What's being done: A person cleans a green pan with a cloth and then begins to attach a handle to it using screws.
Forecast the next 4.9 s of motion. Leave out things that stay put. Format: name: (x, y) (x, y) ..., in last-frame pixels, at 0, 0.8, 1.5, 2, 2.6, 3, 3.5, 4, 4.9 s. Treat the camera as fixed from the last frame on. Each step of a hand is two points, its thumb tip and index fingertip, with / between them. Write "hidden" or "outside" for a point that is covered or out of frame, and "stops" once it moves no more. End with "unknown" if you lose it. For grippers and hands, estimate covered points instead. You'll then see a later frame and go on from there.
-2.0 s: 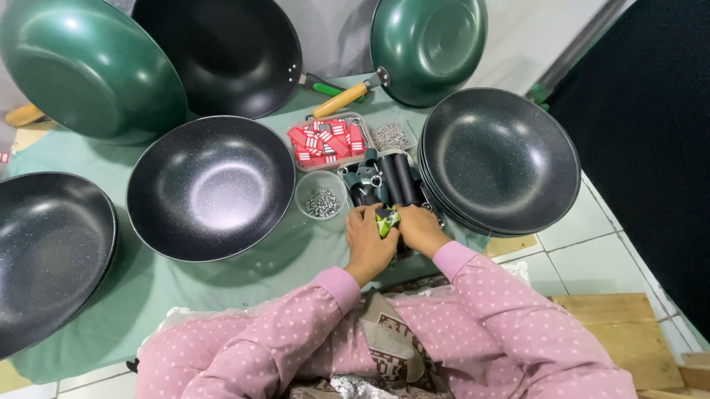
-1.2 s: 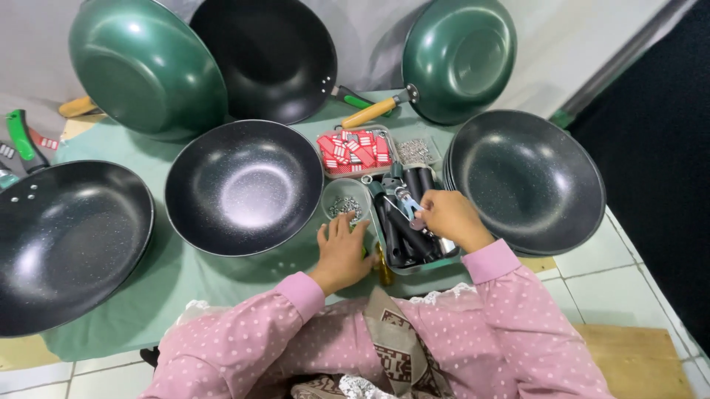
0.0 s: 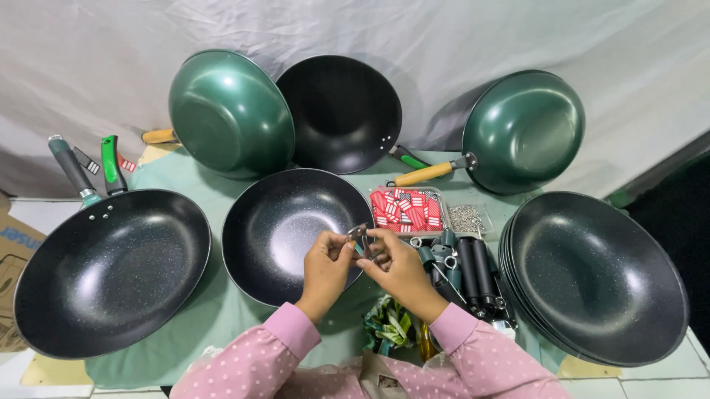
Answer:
green pan with black interior, no handle: (296, 236) (301, 238) (312, 201) (292, 220) (299, 224) (303, 229) (310, 232) stops
green and silver handle bracket: (361, 239) (392, 227) (390, 226) (371, 235) (375, 227) (379, 227) (333, 265) (327, 276) (335, 271)
left hand: (349, 246)/(348, 244) (352, 277)/(350, 279) (309, 216)/(315, 221) (240, 220)/(248, 216) (238, 239)/(258, 239) (302, 256)/(308, 263) (316, 255)/(322, 268) (322, 268)/(325, 273) (315, 269)/(327, 280)
right hand: (359, 263)/(368, 235) (400, 234)/(391, 224) (393, 240)/(388, 232) (377, 246)/(370, 241) (378, 238)/(375, 232) (383, 238)/(377, 233) (342, 278)/(333, 272) (317, 313)/(323, 288) (337, 305)/(336, 290)

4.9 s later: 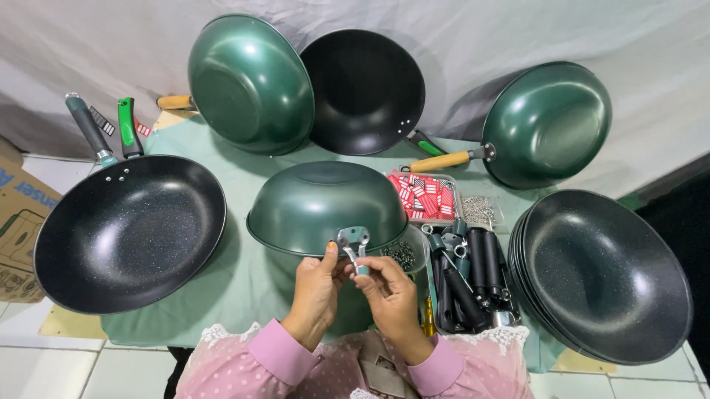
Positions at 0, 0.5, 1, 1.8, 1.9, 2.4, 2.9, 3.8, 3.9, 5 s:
green and silver handle bracket: (355, 245) (344, 252) (346, 248) (345, 248) (345, 248) (372, 233) (343, 250) stops
left hand: (334, 242)/(345, 254) (332, 241)/(325, 271) (333, 240)/(334, 267) (334, 239)/(324, 270) (333, 239)/(326, 270) (321, 238)/(337, 243) (335, 239)/(326, 267) (334, 240)/(333, 263) stops
right hand: (358, 277)/(357, 263) (345, 285)/(344, 270) (351, 279)/(350, 264) (347, 280)/(346, 266) (346, 281)/(346, 265) (373, 261)/(374, 248) (344, 283)/(343, 267) stops

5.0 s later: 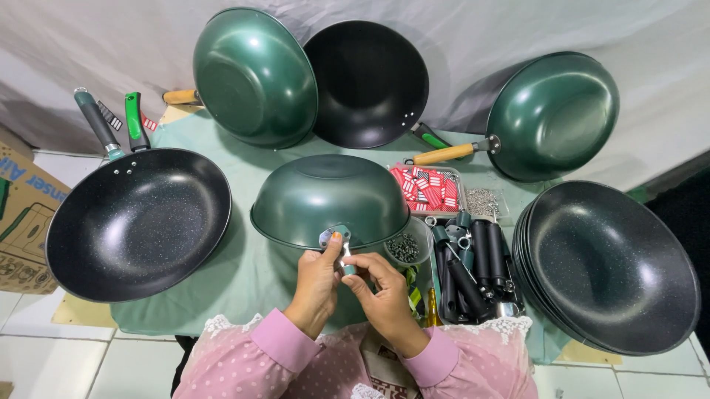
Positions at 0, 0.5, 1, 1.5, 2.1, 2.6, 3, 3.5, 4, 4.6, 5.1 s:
green and silver handle bracket: (341, 244) (366, 227) (348, 236) (371, 224) (348, 238) (343, 236) (336, 237) stops
left hand: (339, 233)/(336, 255) (331, 230)/(338, 238) (336, 229)/(333, 254) (327, 229)/(335, 240) (339, 230)/(329, 255) (341, 230)/(339, 232) (331, 234)/(329, 236) (329, 236)/(328, 242) (338, 233)/(336, 236) (303, 229)/(329, 232) (333, 235)/(329, 240)
right hand: (345, 277)/(344, 261) (371, 255)/(371, 242) (352, 268)/(351, 253) (373, 252)/(374, 240) (348, 268)/(349, 253) (355, 257)/(356, 243) (327, 276)/(335, 250) (324, 270)/(323, 255) (332, 270)/(331, 254) (329, 267)/(328, 253) (327, 266)/(326, 251)

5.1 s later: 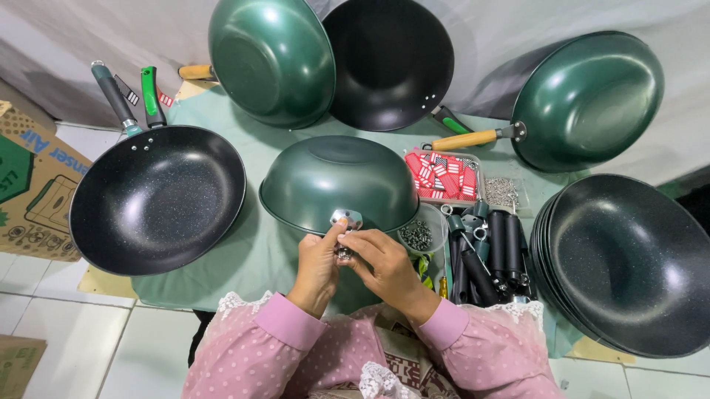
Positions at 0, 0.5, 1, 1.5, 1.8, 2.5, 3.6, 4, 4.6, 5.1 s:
left hand: (347, 222)/(342, 227) (348, 222)/(341, 219) (344, 221)/(340, 220) (340, 216)/(339, 221) (341, 216)/(340, 222) (344, 210)/(344, 223) (355, 219)/(347, 218) (357, 218)/(351, 215) (349, 220)/(345, 217) (352, 221)/(346, 217)
right hand: (340, 256)/(340, 240) (439, 188)/(431, 187) (389, 216)/(384, 211) (373, 233)/(358, 226) (367, 238)/(354, 229) (358, 243)/(355, 231) (361, 244)/(357, 233) (360, 247)/(356, 236) (370, 241)/(373, 216) (434, 191)/(425, 185)

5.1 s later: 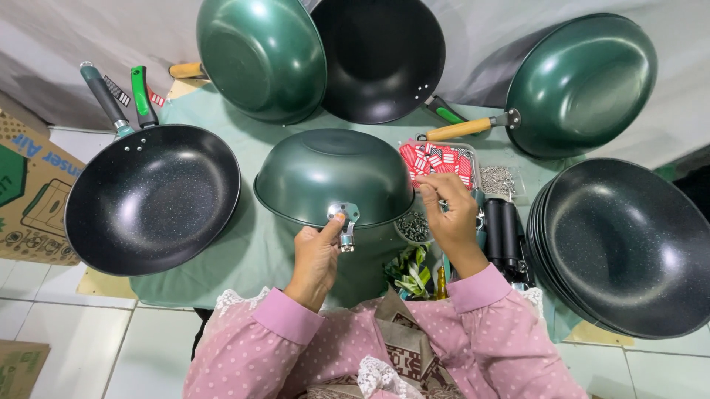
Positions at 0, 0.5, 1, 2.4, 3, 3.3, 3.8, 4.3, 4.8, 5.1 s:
right hand: (425, 184)/(416, 179) (374, 218)/(366, 213) (373, 219)/(364, 214) (370, 224)/(359, 218) (372, 223)/(360, 217) (376, 222)/(357, 219) (378, 221)/(356, 215) (377, 223)/(354, 220) (434, 189)/(431, 181) (424, 218)/(423, 217)

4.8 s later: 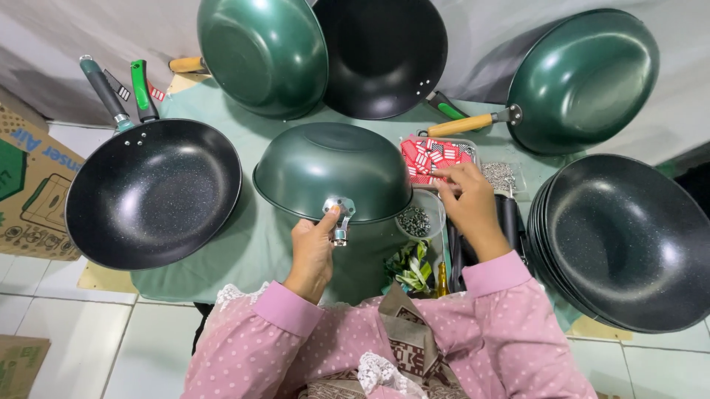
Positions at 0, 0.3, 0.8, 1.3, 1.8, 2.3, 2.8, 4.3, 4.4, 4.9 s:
right hand: (436, 185)/(432, 176) (425, 214)/(423, 213) (413, 207)/(417, 202) (410, 208)/(417, 205) (421, 201)/(417, 199) (415, 207)/(417, 209) (410, 210)/(415, 213) (349, 221)/(357, 210) (349, 216)/(358, 201) (345, 212)/(354, 193)

